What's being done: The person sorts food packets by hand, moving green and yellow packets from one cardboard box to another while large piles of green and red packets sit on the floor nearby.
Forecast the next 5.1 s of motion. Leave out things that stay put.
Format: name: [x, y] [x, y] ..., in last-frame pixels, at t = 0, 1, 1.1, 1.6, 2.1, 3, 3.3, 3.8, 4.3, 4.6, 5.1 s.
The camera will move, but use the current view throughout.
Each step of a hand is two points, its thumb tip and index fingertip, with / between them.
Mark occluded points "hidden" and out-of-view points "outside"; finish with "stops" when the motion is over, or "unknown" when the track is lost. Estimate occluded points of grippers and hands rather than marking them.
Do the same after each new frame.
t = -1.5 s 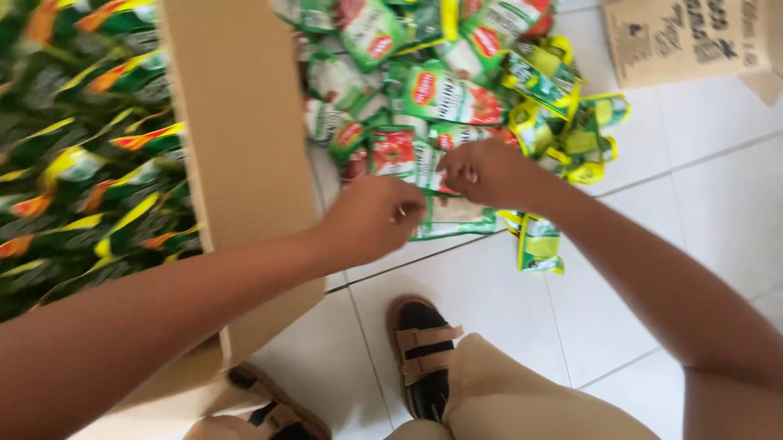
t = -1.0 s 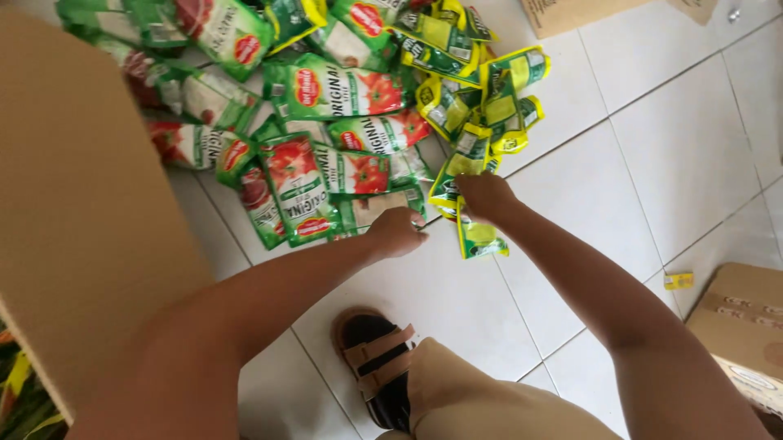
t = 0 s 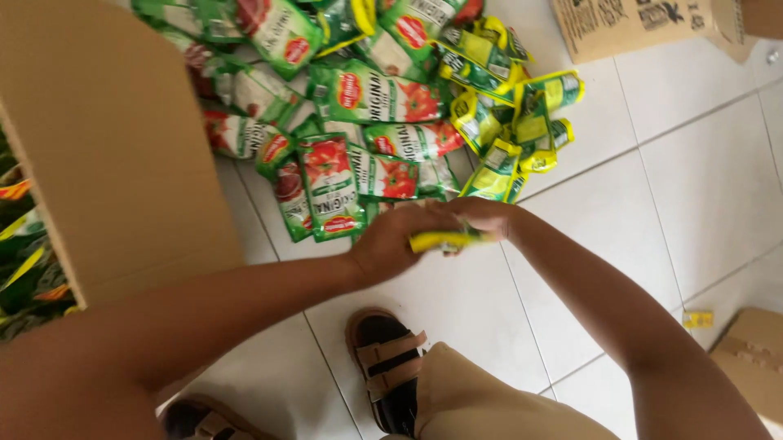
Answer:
green and yellow Datu Puti pouch: [448, 240] outside outside outside [19, 357] hidden hidden hidden hidden hidden hidden
green and yellow Datu Puti pouch: hidden hidden hidden hidden hidden hidden hidden [425, 217] [226, 282] [74, 321] outside
left hand: [436, 245]/[455, 223] outside outside [37, 387]/[51, 373] [59, 370]/[66, 366] [320, 295]/[315, 289] [435, 235]/[431, 222] [413, 239]/[419, 203] [192, 268]/[192, 247] outside outside
right hand: [439, 215]/[425, 213] outside outside [114, 334]/[106, 327] [120, 320]/[136, 317] [417, 212]/[411, 205] [455, 210]/[450, 209] [422, 208]/[418, 207] [270, 303]/[201, 240] [134, 331]/[94, 289] outside

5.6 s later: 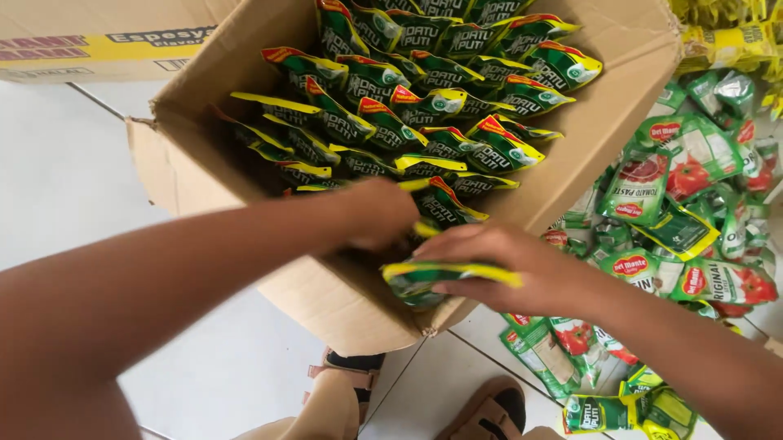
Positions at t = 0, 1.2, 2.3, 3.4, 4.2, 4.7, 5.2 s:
green and yellow Datu Puti pouch: [601, 413] [601, 413] [616, 434] [666, 23] [587, 68] [572, 71] hidden
left hand: [385, 238]/[384, 232] [600, 325]/[599, 315] [587, 422]/[635, 404] unknown
right hand: [441, 292]/[413, 267] [630, 320]/[616, 297] outside [674, 40]/[690, 26] [614, 77]/[623, 61] [605, 80]/[604, 84] [691, 215]/[691, 210]

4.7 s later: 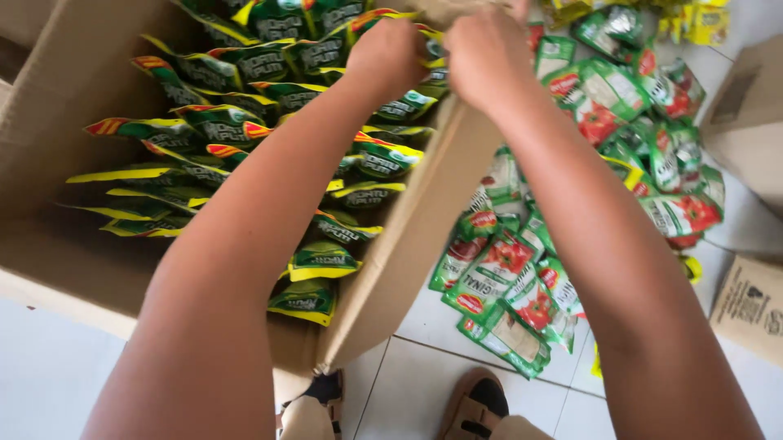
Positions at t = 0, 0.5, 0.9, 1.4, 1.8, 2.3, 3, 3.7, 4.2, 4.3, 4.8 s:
green and yellow Datu Puti pouch: hidden hidden [617, 327] [626, 340] [613, 376] [602, 250] [421, 56] [419, 63] [370, 45] [361, 38] [359, 32]
right hand: [462, 55]/[463, 58] [567, 179]/[566, 173] [593, 343]/[606, 350] [593, 360]/[599, 363] [629, 385]/[634, 383] [598, 272]/[597, 221] [427, 58]/[436, 54] [448, 59]/[441, 48] [386, 31]/[384, 20] [380, 35]/[368, 19] [382, 48]/[373, 31]

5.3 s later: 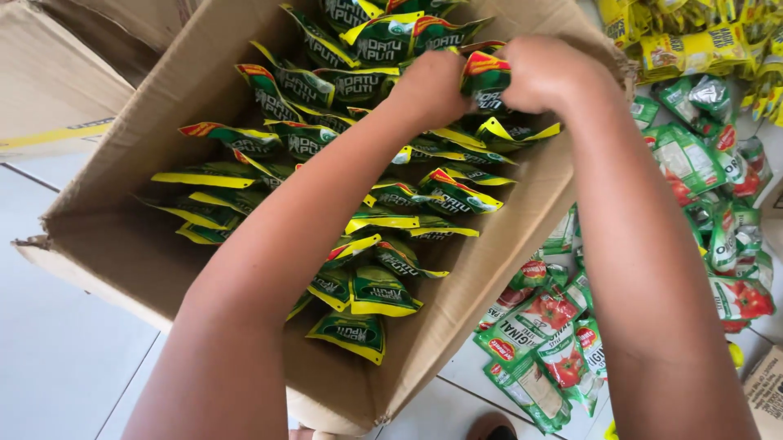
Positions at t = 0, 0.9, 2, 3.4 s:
green and yellow Datu Puti pouch: [486, 83] [453, 86] hidden hidden
left hand: [465, 107]/[458, 76] [431, 75]/[433, 65] [644, 124]/[622, 125] [674, 415]/[651, 388]
right hand: [512, 99]/[500, 81] [472, 99]/[458, 76] [673, 222]/[662, 204] outside/[640, 403]

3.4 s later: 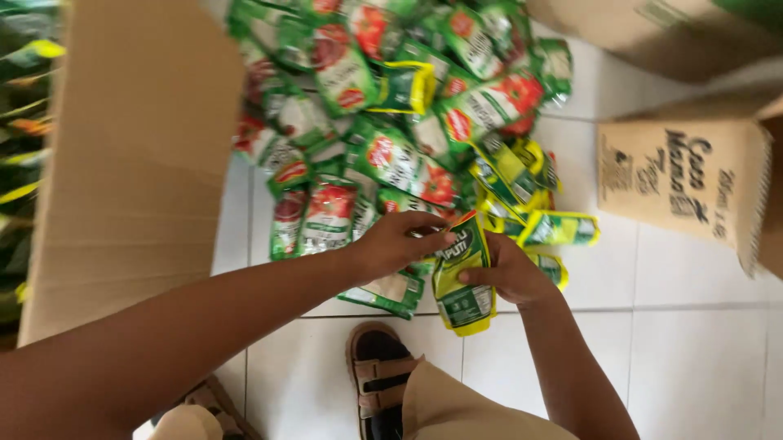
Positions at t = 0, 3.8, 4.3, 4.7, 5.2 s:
green and yellow Datu Puti pouch: [547, 271] [547, 271] [547, 271] [521, 287] [453, 302]
right hand: [466, 273]/[457, 239] [23, 57]/outside [389, 248]/[381, 239] [493, 286]/[482, 261] [464, 302]/[464, 294]

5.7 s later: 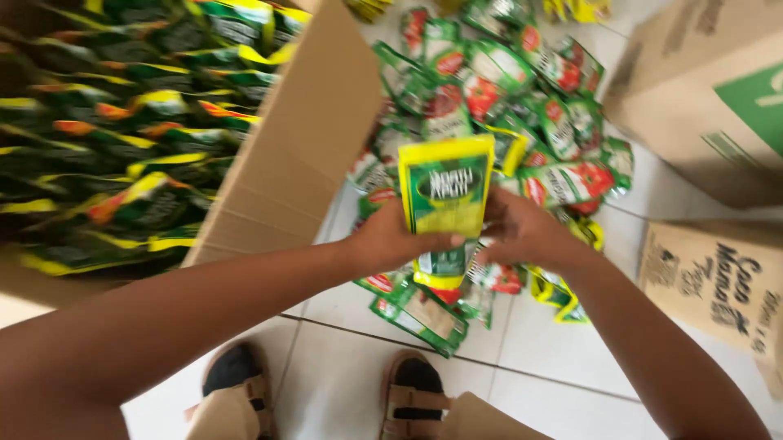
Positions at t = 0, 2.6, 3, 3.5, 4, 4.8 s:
green and yellow Datu Puti pouch: [619, 317] [619, 317] [619, 317] [618, 330] [588, 327] [458, 129]
left hand: [457, 249]/[461, 222] [329, 37]/[320, 31] [538, 286]/[549, 275] [536, 329]/[539, 315] [571, 361]/[580, 311] [428, 200]/[360, 123]
right hand: [479, 256]/[463, 195] [463, 136]/[454, 118] [576, 288]/[578, 280] [608, 333]/[616, 310] [586, 333]/[583, 318] [517, 198]/[477, 163]

